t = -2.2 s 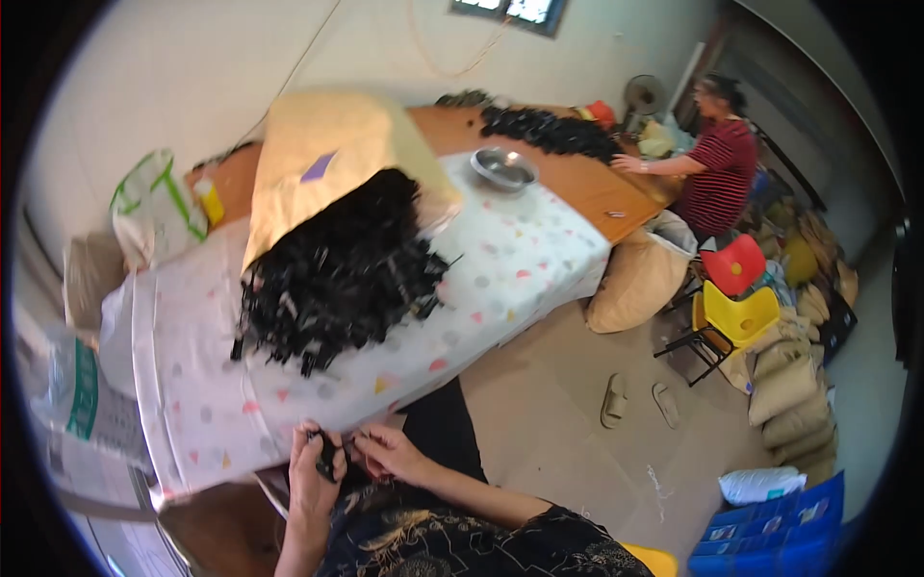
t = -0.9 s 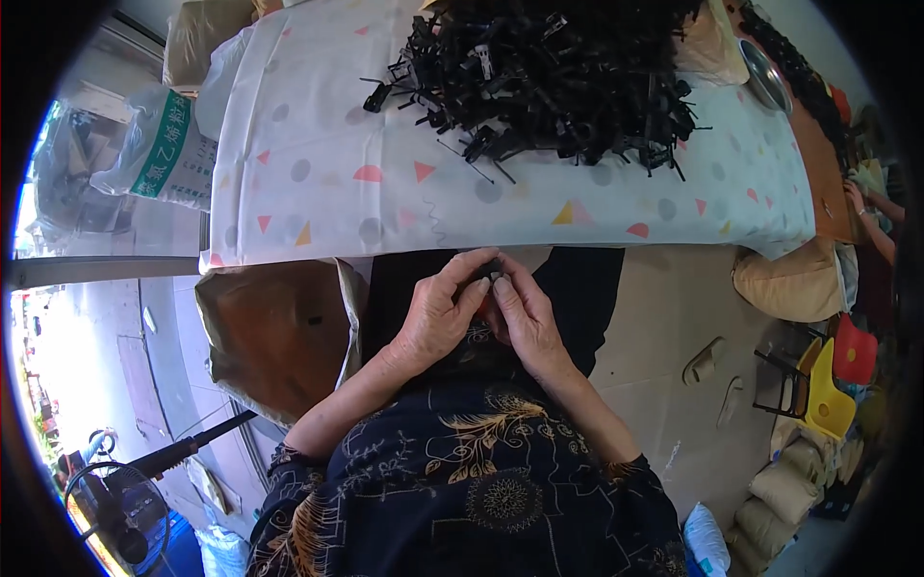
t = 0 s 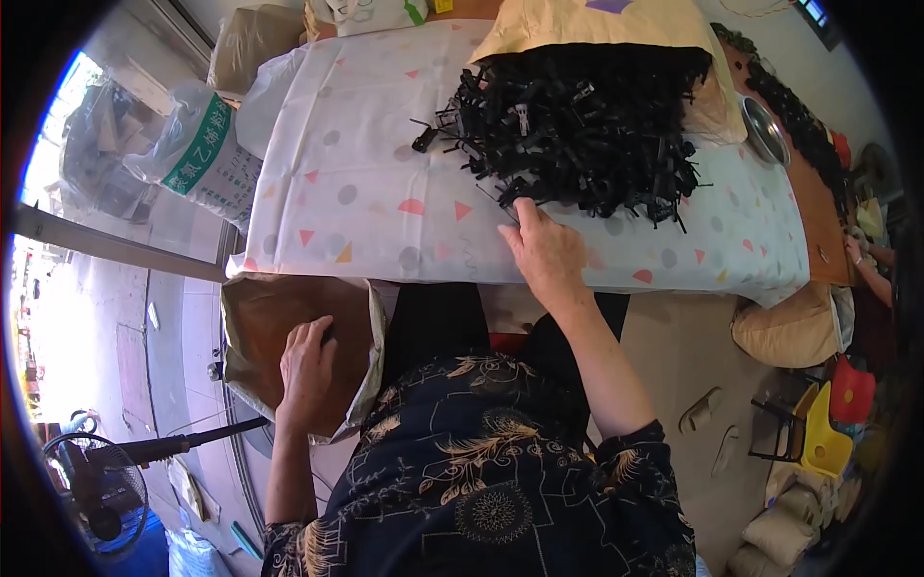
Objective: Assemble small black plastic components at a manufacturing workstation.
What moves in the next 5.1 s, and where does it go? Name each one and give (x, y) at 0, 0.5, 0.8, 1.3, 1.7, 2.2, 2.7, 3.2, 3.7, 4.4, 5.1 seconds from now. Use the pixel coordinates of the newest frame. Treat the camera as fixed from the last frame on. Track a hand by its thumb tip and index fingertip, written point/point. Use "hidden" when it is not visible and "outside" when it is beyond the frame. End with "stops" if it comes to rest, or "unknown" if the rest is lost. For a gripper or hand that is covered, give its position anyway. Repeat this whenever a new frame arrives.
small black plastic clip: (510, 196) (471, 257) (472, 294) (458, 311) (461, 316) (441, 293) (476, 326) (469, 316) (472, 314) hidden hidden
small black plastic clip: hidden (527, 197) (527, 197) (527, 197) (527, 197) (527, 197) (527, 197) (527, 197) (527, 197) (531, 197) (474, 264)
left hand: (332, 340)/(328, 317) (443, 259)/(469, 236) (459, 302)/(473, 269) (474, 328)/(463, 297) (467, 324)/(461, 301) (445, 303)/(444, 272) (472, 333)/(485, 299) (465, 332)/(469, 291) (467, 325)/(476, 288) (330, 323)/(330, 294) (453, 264)/(471, 251)
right hand: (503, 231)/(518, 213) (492, 286)/(485, 283) (483, 326)/(474, 314) (480, 319)/(476, 315) (474, 320)/(469, 317) (483, 311)/(477, 300) (484, 328)/(478, 309) (482, 320)/(469, 302) (478, 320)/(467, 298) (530, 235)/(545, 223) (492, 297)/(488, 287)

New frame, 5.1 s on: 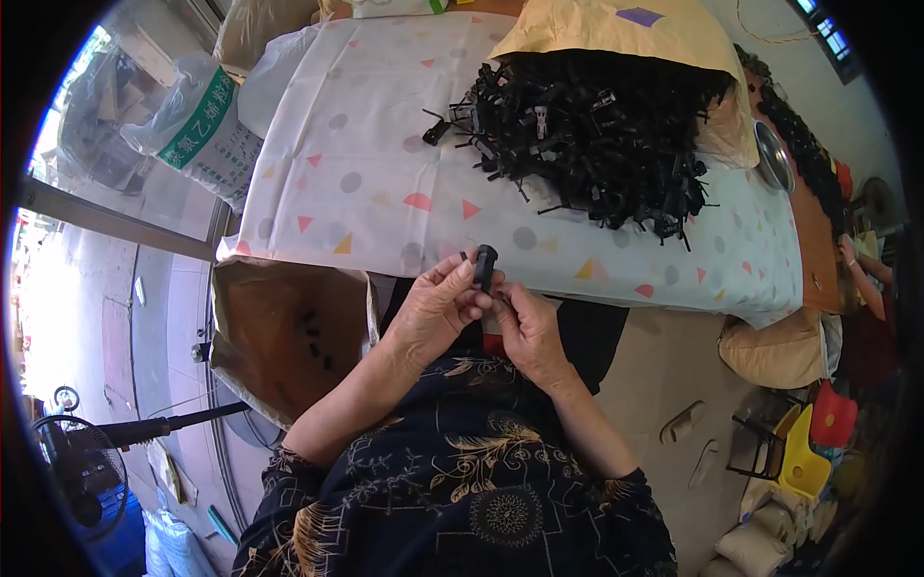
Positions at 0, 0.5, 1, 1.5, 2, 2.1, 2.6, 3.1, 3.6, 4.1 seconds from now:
small black plastic clip: (484, 267) (479, 292) (479, 298) (444, 284) (475, 326) (471, 323) (451, 321) (414, 327) hidden hidden
small black plastic clip: hidden hidden hidden hidden hidden hidden hidden (670, 228) (672, 234) (560, 301)
left hand: (460, 264)/(478, 252) (479, 307)/(482, 276) (471, 306)/(483, 281) (438, 282)/(444, 257) (466, 329)/(479, 295) (468, 336)/(479, 298) (457, 333)/(451, 308) (409, 323)/(403, 310) (355, 322)/(355, 293) (536, 333)/(572, 282)
right hand: (496, 300)/(493, 290) (495, 303)/(489, 274) (482, 306)/(477, 282) (488, 307)/(483, 294) (483, 321)/(485, 320) (477, 322)/(480, 321) (470, 326)/(463, 321) (472, 324)/(470, 308) (684, 248)/(694, 246) (575, 317)/(570, 333)

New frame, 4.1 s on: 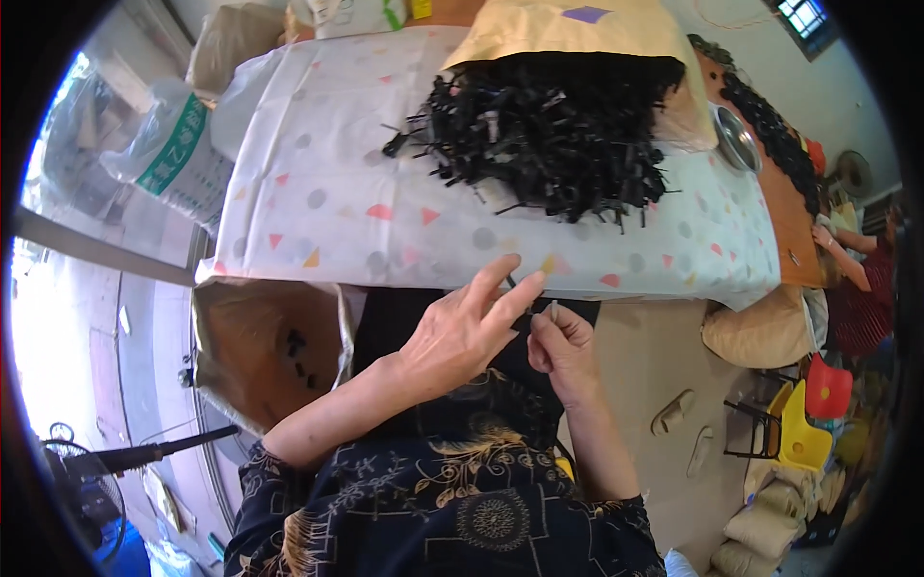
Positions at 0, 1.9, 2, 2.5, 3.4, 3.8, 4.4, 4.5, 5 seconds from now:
small black plastic clip: (517, 293) (418, 307) (404, 306) (430, 340) (447, 316) (439, 321) (276, 340) hidden hidden
left hand: (502, 329)/(530, 275) (427, 321)/(426, 295) (412, 314)/(411, 288) (429, 337)/(452, 307) (443, 328)/(447, 293) (438, 330)/(445, 297) (286, 344)/(279, 319) (285, 343)/(275, 318) (377, 252)/(414, 246)
right hand: (540, 311)/(537, 327) (452, 319)/(445, 315) (454, 315)/(445, 314) (452, 324)/(445, 319) (460, 321)/(442, 300) (449, 323)/(437, 297) (501, 187)/(508, 170) (508, 181)/(513, 167) (478, 219)/(470, 199)

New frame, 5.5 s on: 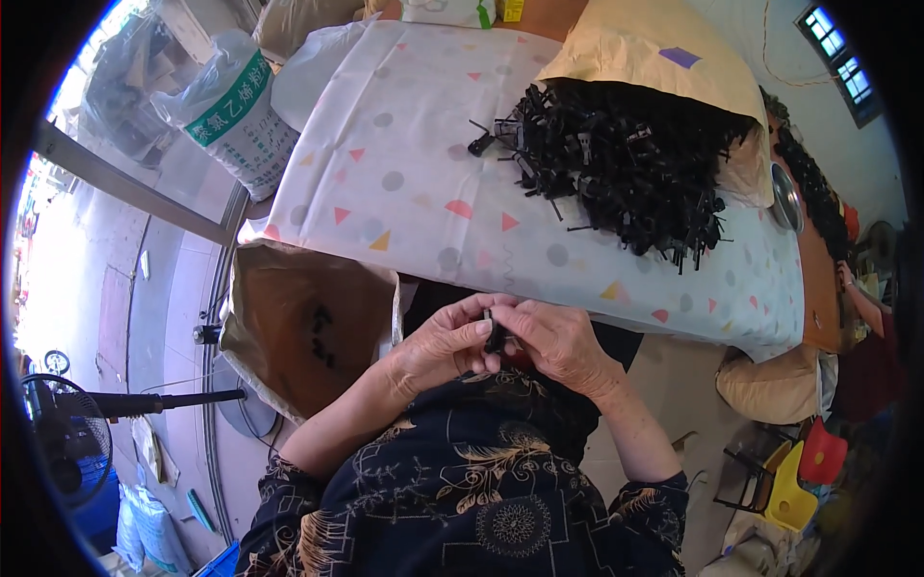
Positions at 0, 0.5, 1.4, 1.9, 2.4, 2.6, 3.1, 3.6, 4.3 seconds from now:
small black plastic clip: (494, 333) (479, 336) (458, 314) (487, 332) (497, 348) (496, 331) (491, 327) (476, 326) (482, 328)
left hand: (485, 320)/(511, 304) (488, 347)/(484, 322) (459, 314)/(470, 285) (477, 326)/(485, 309) (498, 365)/(514, 333) (491, 351)/(504, 316) (487, 342)/(498, 307) (470, 341)/(482, 307) (480, 345)/(489, 309)
right hand: (517, 339)/(502, 315) (499, 344)/(497, 337) (507, 327)/(500, 322) (500, 350)/(502, 332) (503, 349)/(501, 330) (513, 338)/(502, 318) (506, 334)/(490, 311) (486, 326)/(473, 303) (491, 334)/(480, 309)

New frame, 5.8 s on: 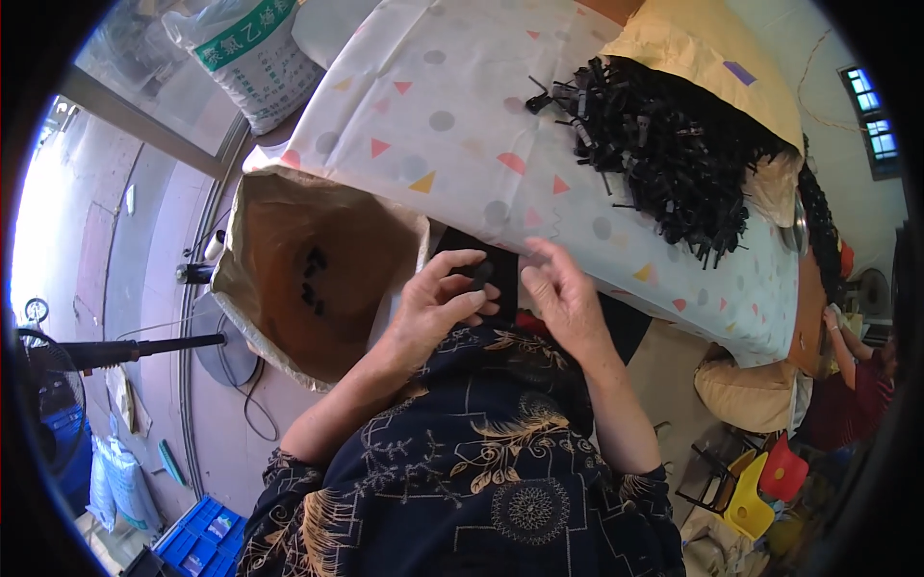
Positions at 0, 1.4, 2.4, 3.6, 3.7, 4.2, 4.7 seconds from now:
small black plastic clip: (478, 273) (430, 245) (471, 251) hidden hidden hidden hidden
small black plastic clip: hidden (588, 172) (582, 184) (546, 219) (525, 251) (506, 277) (504, 292)
left hand: (478, 296)/(481, 256) (422, 259)/(427, 229) (471, 264)/(472, 231) (486, 256)/(481, 213) (502, 257)/(508, 215) (511, 289)/(503, 257) (501, 305)/(501, 276)
right hand: (530, 268)/(533, 241) (607, 181)/(603, 172) (483, 253)/(470, 236) (560, 246)/(557, 248) (541, 271)/(536, 275) (540, 288)/(532, 286) (513, 298)/(510, 295)

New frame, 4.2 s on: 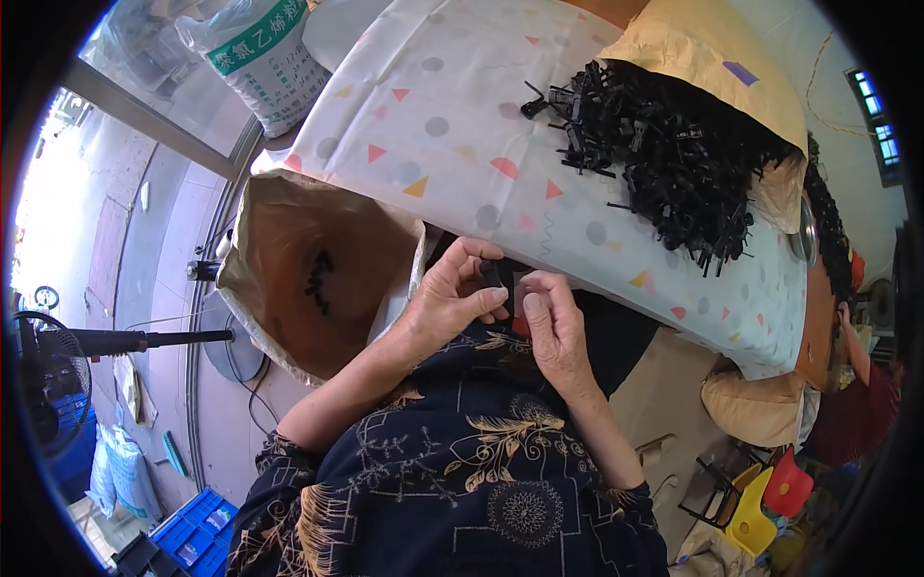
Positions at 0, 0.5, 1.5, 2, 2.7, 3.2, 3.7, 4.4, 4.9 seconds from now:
small black plastic clip: (497, 278) (495, 294) (527, 314) (514, 295) (518, 287) (361, 252) hidden hidden hidden
small black plastic clip: hidden hidden hidden hidden hidden hidden (580, 193) (535, 254) (528, 284)
left hand: (504, 292)/(498, 260) (496, 308)/(496, 278) (515, 305)/(539, 280) (502, 305)/(518, 262) (506, 299)/(524, 263) (369, 265)/(373, 228) (524, 255)/(503, 189) (540, 270)/(545, 236) (525, 296)/(532, 270)
right hand: (534, 292)/(527, 289) (506, 301)/(505, 298) (531, 305)/(524, 291) (524, 289)/(508, 270) (519, 291)/(508, 267) (590, 240)/(606, 220) (587, 205)/(586, 208) (562, 257)/(554, 262) (540, 290)/(536, 289)

